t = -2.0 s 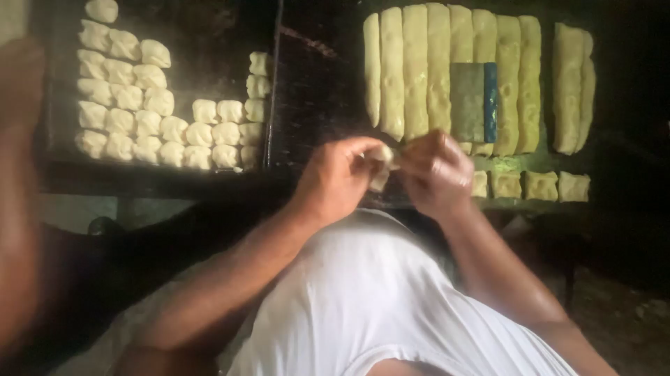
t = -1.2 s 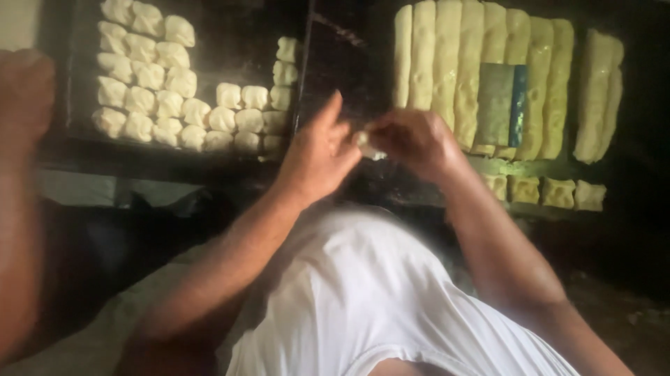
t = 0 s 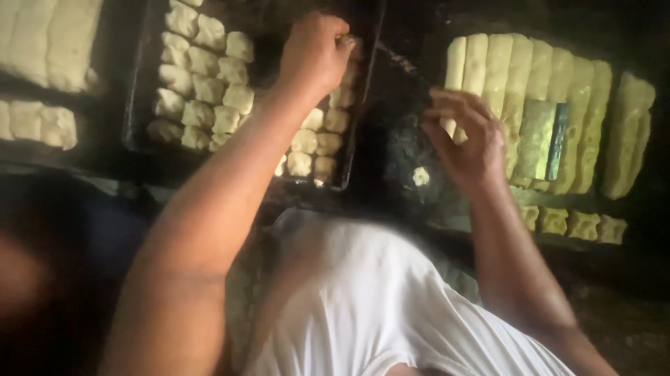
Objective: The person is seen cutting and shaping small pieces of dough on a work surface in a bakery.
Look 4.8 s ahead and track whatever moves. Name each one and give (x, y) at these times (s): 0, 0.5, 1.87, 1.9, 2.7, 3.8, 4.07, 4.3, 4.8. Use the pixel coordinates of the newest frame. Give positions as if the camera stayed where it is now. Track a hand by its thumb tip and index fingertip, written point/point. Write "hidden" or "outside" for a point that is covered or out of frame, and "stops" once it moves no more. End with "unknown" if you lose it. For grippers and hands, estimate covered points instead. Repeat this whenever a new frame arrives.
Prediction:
small dough piece: (351, 47) hidden (447, 76) stops
small square dough piece: (528, 217) (528, 217) (401, 148) (403, 148) (438, 170) (461, 177) (453, 170) (449, 166) (427, 172)
left hand: (351, 37)/(344, 33) (348, 44)/(350, 27) (414, 162)/(414, 139) (415, 161)/(418, 144) (452, 186)/(455, 174) (471, 200)/(458, 190) (465, 183)/(474, 164) (461, 171)/(464, 158) (424, 170)/(405, 129)
right hand: (428, 120)/(429, 114) (598, 194)/(600, 192) (465, 146)/(457, 136) (461, 146)/(454, 137) (455, 174)/(455, 158) (471, 173)/(469, 164) (475, 195)/(485, 187) (466, 193)/(475, 191) (440, 174)/(437, 160)

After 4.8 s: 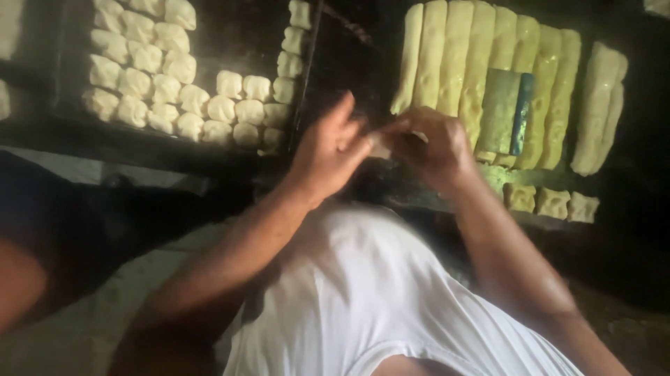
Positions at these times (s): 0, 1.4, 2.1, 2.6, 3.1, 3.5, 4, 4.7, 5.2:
small square dough piece: (377, 144) hidden hidden hidden outside stops
small square dough piece: (520, 197) (520, 197) (520, 197) (502, 191) (340, 113) (337, 105) (374, 143) (391, 141) (379, 137)
left hand: (368, 138)/(349, 97) outside outside (360, 71)/(364, 48) (347, 117)/(348, 99) (340, 117)/(342, 102) (375, 146)/(377, 141) (382, 161)/(368, 159) (374, 147)/(388, 126)
right hand: (386, 144)/(383, 130) (415, 98)/(413, 81) (554, 178)/(555, 171) (502, 200)/(512, 190) (399, 114)/(395, 105) (365, 173)/(365, 170) (383, 139)/(384, 119) (401, 147)/(395, 129) (386, 163)/(394, 145)

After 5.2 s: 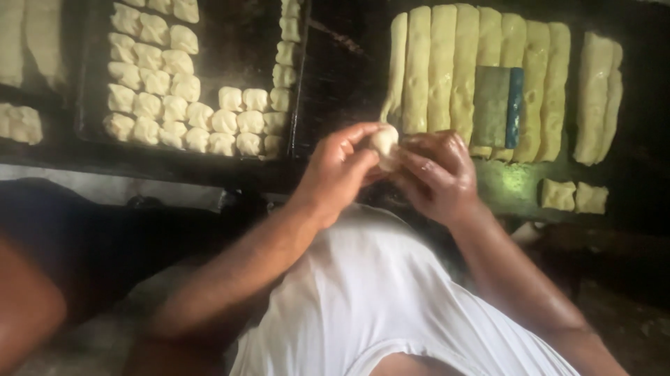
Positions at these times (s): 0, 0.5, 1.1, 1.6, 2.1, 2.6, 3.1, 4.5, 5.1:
small square dough piece: (384, 143) (358, 130) (361, 133) (312, 93) (296, 27) outside hidden hidden hidden
small square dough piece: (558, 195) (558, 195) (558, 195) (558, 195) (558, 195) (558, 195) (558, 195) (375, 168) (334, 157)
left hand: (379, 154)/(392, 132) (359, 132)/(359, 112) (362, 134)/(365, 121) (282, 114)/(262, 69) (232, 27)/outside outside unknown
right hand: (393, 168)/(399, 150) (390, 195)/(386, 183) (380, 158)/(381, 155) (321, 87)/(325, 76) outside (488, 114)/(485, 106) (591, 193)/(584, 188) (397, 158)/(394, 141) (389, 169)/(380, 135)

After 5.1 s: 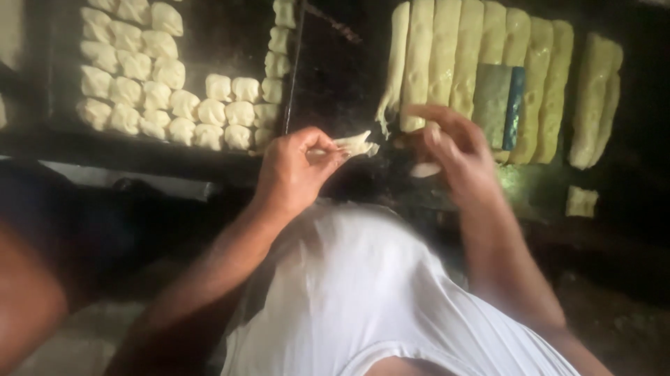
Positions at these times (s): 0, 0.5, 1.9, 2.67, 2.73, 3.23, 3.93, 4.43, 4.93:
small square dough piece: (354, 146) (379, 159) (363, 144) (343, 120) (342, 122) outside hidden hidden hidden
small square dough piece: (581, 202) (581, 202) (581, 202) (581, 202) (581, 202) (581, 202) (581, 202) (581, 202) (493, 203)
left hand: (344, 152)/(334, 152) (377, 159)/(379, 135) (361, 137)/(367, 129) (268, 116)/(260, 70) (254, 114)/(246, 70) (214, 92)/(202, 53) (218, 98)/(212, 66) (348, 122)/(358, 103) (447, 198)/(462, 160)
right hand: (414, 162)/(404, 126) (391, 142)/(396, 135) (375, 167)/(379, 152) (352, 111)/(354, 103) (348, 115)/(357, 99) outside outside (628, 189)/(629, 175) (509, 211)/(516, 198)

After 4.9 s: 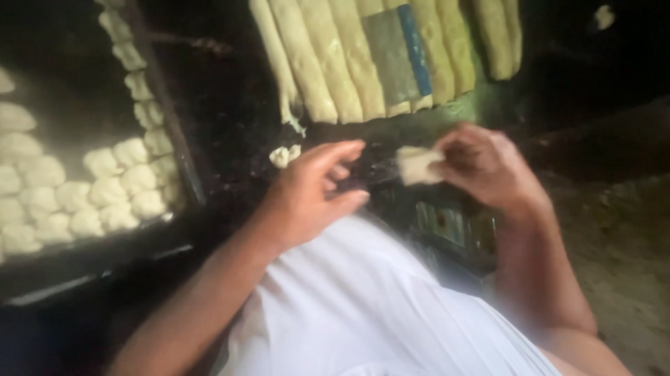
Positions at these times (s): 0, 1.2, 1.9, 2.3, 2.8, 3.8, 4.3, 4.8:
small square dough piece: (419, 165) (259, 181) (257, 196) (246, 184) (234, 166) (68, 191) (62, 175) (22, 166)
left hand: (354, 192)/(354, 147) (247, 199)/(239, 203) (250, 199)/(250, 180) (234, 191)/(238, 174) (197, 191)/(164, 157) outside (29, 182)/(29, 173) (53, 167)/outside
right hand: (437, 167)/(439, 152) (332, 220)/(316, 208) (267, 177)/(260, 184) (273, 207)/(261, 205) (240, 166)/(234, 155) (72, 178)/(32, 180) (323, 85)/(312, 80) outside

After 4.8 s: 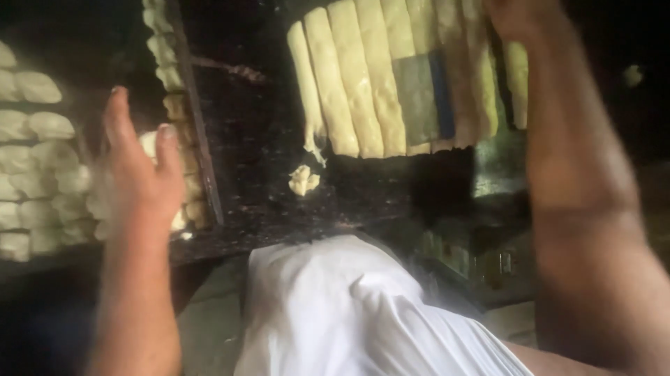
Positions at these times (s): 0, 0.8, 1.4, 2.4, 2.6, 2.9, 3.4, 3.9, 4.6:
long dough strip: (482, 73) (428, 70) (423, 67) (574, 105) (448, 157) (422, 162) (480, 153) (478, 146) (473, 147)
left hand: (168, 132)/(125, 91) (422, 173)/(425, 145) (400, 172)/(397, 149) (468, 138)/(476, 118) (403, 164)/(402, 151) (370, 179)/(368, 173) (439, 165)/(431, 161) (435, 170)/(435, 159) (420, 168)/(424, 159)
right hand: outside (431, 54)/(442, 17) (431, 14)/outside (648, 88)/(663, 68) (523, 154)/(522, 140) (505, 159)/(508, 147) (554, 134)/(577, 111) (546, 144)/(549, 128) (475, 163)/(483, 142)

